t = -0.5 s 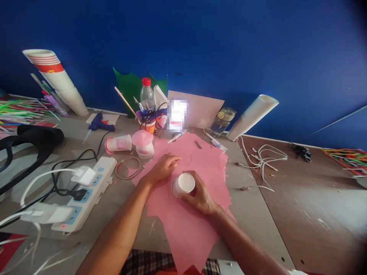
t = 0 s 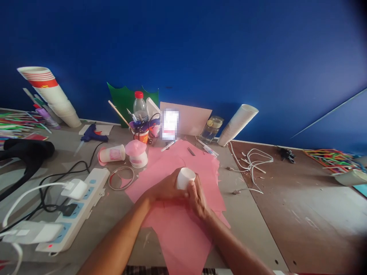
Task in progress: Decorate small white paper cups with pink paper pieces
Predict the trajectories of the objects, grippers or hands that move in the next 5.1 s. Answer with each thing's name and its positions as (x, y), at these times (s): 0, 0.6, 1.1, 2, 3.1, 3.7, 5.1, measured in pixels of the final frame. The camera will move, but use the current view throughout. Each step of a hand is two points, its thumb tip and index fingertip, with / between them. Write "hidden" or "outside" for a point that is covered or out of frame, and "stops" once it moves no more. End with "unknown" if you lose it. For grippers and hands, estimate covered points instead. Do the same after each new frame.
small white paper cup: (185, 179) (171, 167) (172, 173) (174, 179) (173, 187) stops
white pen with blue band: (169, 145) (169, 145) (169, 145) hidden (185, 155) (180, 157) (182, 158)
left hand: (189, 194)/(190, 170) (174, 169)/(176, 161) (176, 176)/(177, 163) (178, 183)/(181, 170) (175, 165)/(176, 161) (172, 165)/(173, 166) (172, 166)/(172, 164)
right hand: (194, 179)/(185, 174) (190, 177)/(189, 172) (199, 159)/(196, 157) (174, 142)/(172, 142) (186, 154)/(183, 155) (178, 158)/(176, 160) (179, 156)/(176, 160)

